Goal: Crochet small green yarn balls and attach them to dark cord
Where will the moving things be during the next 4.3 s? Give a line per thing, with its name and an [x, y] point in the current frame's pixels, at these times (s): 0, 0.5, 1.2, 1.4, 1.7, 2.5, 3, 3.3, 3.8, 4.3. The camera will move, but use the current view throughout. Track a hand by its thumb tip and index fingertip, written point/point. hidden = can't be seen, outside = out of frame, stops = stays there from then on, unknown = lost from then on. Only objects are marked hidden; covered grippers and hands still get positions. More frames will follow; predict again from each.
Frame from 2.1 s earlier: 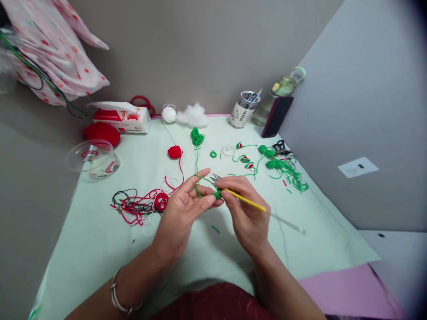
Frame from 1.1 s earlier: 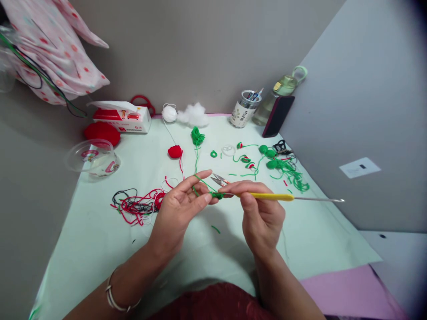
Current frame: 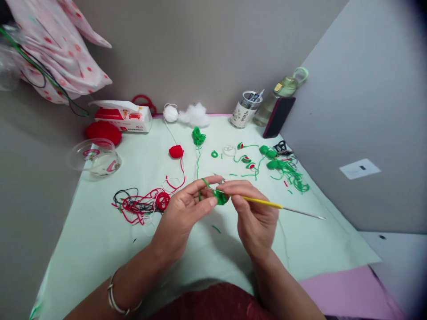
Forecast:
yellow-handled crochet hook: [260, 202] [261, 195] [249, 204] [247, 199] [247, 199] [258, 185] [258, 210] [260, 200] [264, 195] [265, 214]
green crocheted ball with chain: [222, 198] [210, 196] [215, 196] [216, 193] [214, 192] [219, 195] [219, 198] [221, 199] [216, 195] [214, 195]
left hand: [218, 197]/[220, 177] [212, 190]/[212, 173] [219, 198]/[207, 168] [216, 190]/[214, 174] [211, 186]/[216, 175] [216, 192]/[214, 174] [219, 194]/[212, 169] [222, 196]/[214, 171] [213, 192]/[208, 170] [214, 194]/[208, 170]
right hand: [235, 193]/[225, 193] [239, 191]/[229, 190] [216, 198]/[214, 195] [218, 196]/[220, 191] [220, 195]/[220, 190] [247, 184]/[234, 187] [228, 200]/[217, 195] [232, 195]/[224, 191] [246, 192]/[232, 192] [233, 205]/[222, 200]

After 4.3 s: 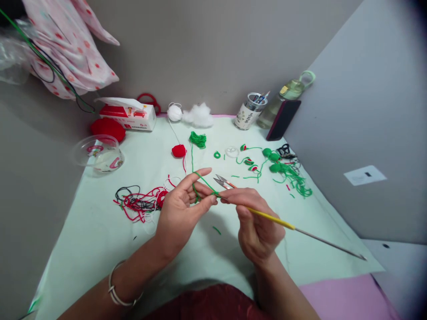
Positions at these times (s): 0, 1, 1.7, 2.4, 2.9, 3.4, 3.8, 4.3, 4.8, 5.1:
yellow-handled crochet hook: [270, 218] [267, 213] [271, 203] [269, 225] [267, 192] [270, 198] [267, 193] [267, 194] [264, 227] [267, 234]
right hand: [237, 207]/[226, 202] [235, 200]/[225, 198] [245, 196]/[234, 194] [235, 207]/[226, 204] [250, 190]/[238, 190] [249, 194]/[236, 192] [251, 191]/[238, 190] [249, 190]/[236, 190] [232, 210]/[220, 206] [229, 213]/[220, 208]

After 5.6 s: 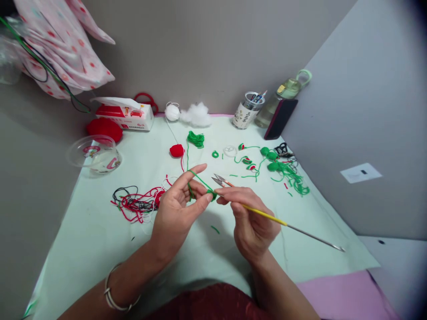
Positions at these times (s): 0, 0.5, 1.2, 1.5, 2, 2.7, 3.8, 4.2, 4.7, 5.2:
yellow-handled crochet hook: [266, 215] [267, 206] [267, 196] [267, 200] [257, 236] [261, 200] [252, 184] [252, 183] [259, 189] [287, 247]
green crocheted ball with chain: [213, 195] [216, 196] [214, 193] [213, 193] [214, 197] [216, 198] [217, 203] [217, 202] [223, 195] [238, 262]
left hand: [214, 193]/[206, 167] [215, 193]/[209, 168] [214, 193]/[211, 171] [213, 194]/[210, 173] [215, 194]/[212, 173] [219, 196]/[219, 177] [225, 204]/[225, 176] [225, 206]/[224, 178] [227, 200]/[221, 174] [242, 281]/[232, 215]
right hand: [233, 201]/[223, 199] [240, 196]/[230, 192] [247, 192]/[235, 190] [242, 194]/[230, 193] [224, 211]/[215, 204] [237, 195]/[227, 194] [243, 183]/[233, 190] [244, 183]/[234, 192] [249, 185]/[238, 186] [274, 245]/[252, 234]

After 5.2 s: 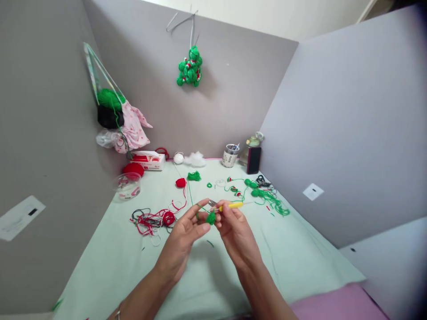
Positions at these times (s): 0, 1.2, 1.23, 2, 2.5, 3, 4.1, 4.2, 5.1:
yellow-handled crochet hook: [231, 206] [249, 270] [241, 281] [246, 275] [249, 254] [251, 271] [255, 256] [247, 260] [255, 255]
green crocheted ball with chain: [211, 218] [208, 270] [210, 273] [205, 271] [206, 274] [207, 271] [203, 266] [206, 260] [209, 253]
left hand: [210, 219]/[210, 200] [210, 261]/[201, 229] [211, 261]/[204, 230] [209, 255]/[210, 234] [211, 259]/[210, 235] [213, 253]/[214, 235] [214, 252]/[212, 231] [215, 253]/[207, 227] [215, 253]/[211, 229]
right hand: [223, 204]/[217, 205] [226, 263]/[216, 262] [224, 264]/[215, 263] [224, 263]/[215, 259] [234, 251]/[226, 254] [229, 260]/[220, 257] [236, 253]/[227, 252] [229, 254]/[220, 253] [238, 252]/[228, 251]

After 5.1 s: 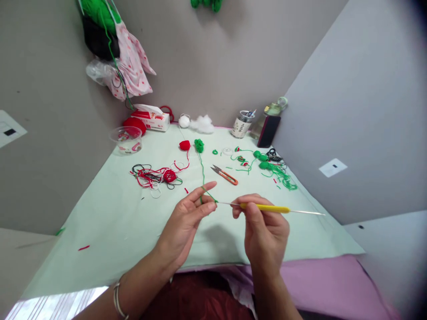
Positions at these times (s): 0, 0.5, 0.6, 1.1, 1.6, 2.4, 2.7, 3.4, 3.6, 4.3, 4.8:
yellow-handled crochet hook: [266, 208] [253, 208] [255, 210] [239, 228] [256, 206] [245, 229] [275, 206] [260, 191] [254, 186] [271, 156] [266, 152]
green crocheted ball with chain: [211, 204] [216, 209] [211, 222] [205, 212] [214, 220] [213, 220] [209, 214] [224, 210] [221, 204] [269, 184] [257, 175]
left hand: [218, 203]/[215, 183] [222, 208]/[220, 189] [223, 207]/[220, 189] [221, 205]/[212, 180] [223, 204]/[226, 192] [228, 201]/[222, 182] [224, 201]/[223, 183] [235, 216]/[231, 182] [235, 219]/[235, 186] [217, 149]/[216, 151] [222, 151]/[221, 151]
right hand: [244, 205]/[233, 202] [235, 203]/[225, 202] [229, 206]/[220, 203] [226, 209]/[218, 203] [234, 202]/[226, 199] [229, 210]/[223, 201] [255, 202]/[246, 200] [249, 188]/[240, 189] [250, 179]/[243, 180] [275, 155]/[267, 165] [263, 146]/[254, 152]

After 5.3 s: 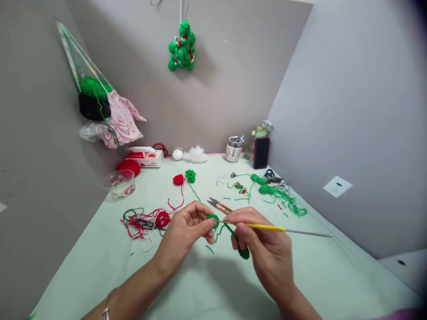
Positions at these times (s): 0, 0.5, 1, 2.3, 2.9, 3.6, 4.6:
yellow-handled crochet hook: [264, 227] [261, 245] [240, 293] hidden [255, 280] [265, 248] [276, 295]
green crocheted ball with chain: [243, 251] [240, 261] hidden hidden [231, 279] [249, 303] [234, 284]
small green crocheted ring: [213, 220] [211, 233] [210, 236] [209, 247] [214, 247] [227, 262] [227, 242]
left hand: [219, 219]/[213, 218] [218, 231]/[210, 233] [217, 237]/[210, 239] [218, 248]/[210, 246] [220, 249]/[215, 226] [190, 215]/[183, 242] [229, 247]/[206, 204]
right hand: [239, 225]/[229, 223] [234, 239]/[222, 235] [223, 256]/[209, 248] unknown

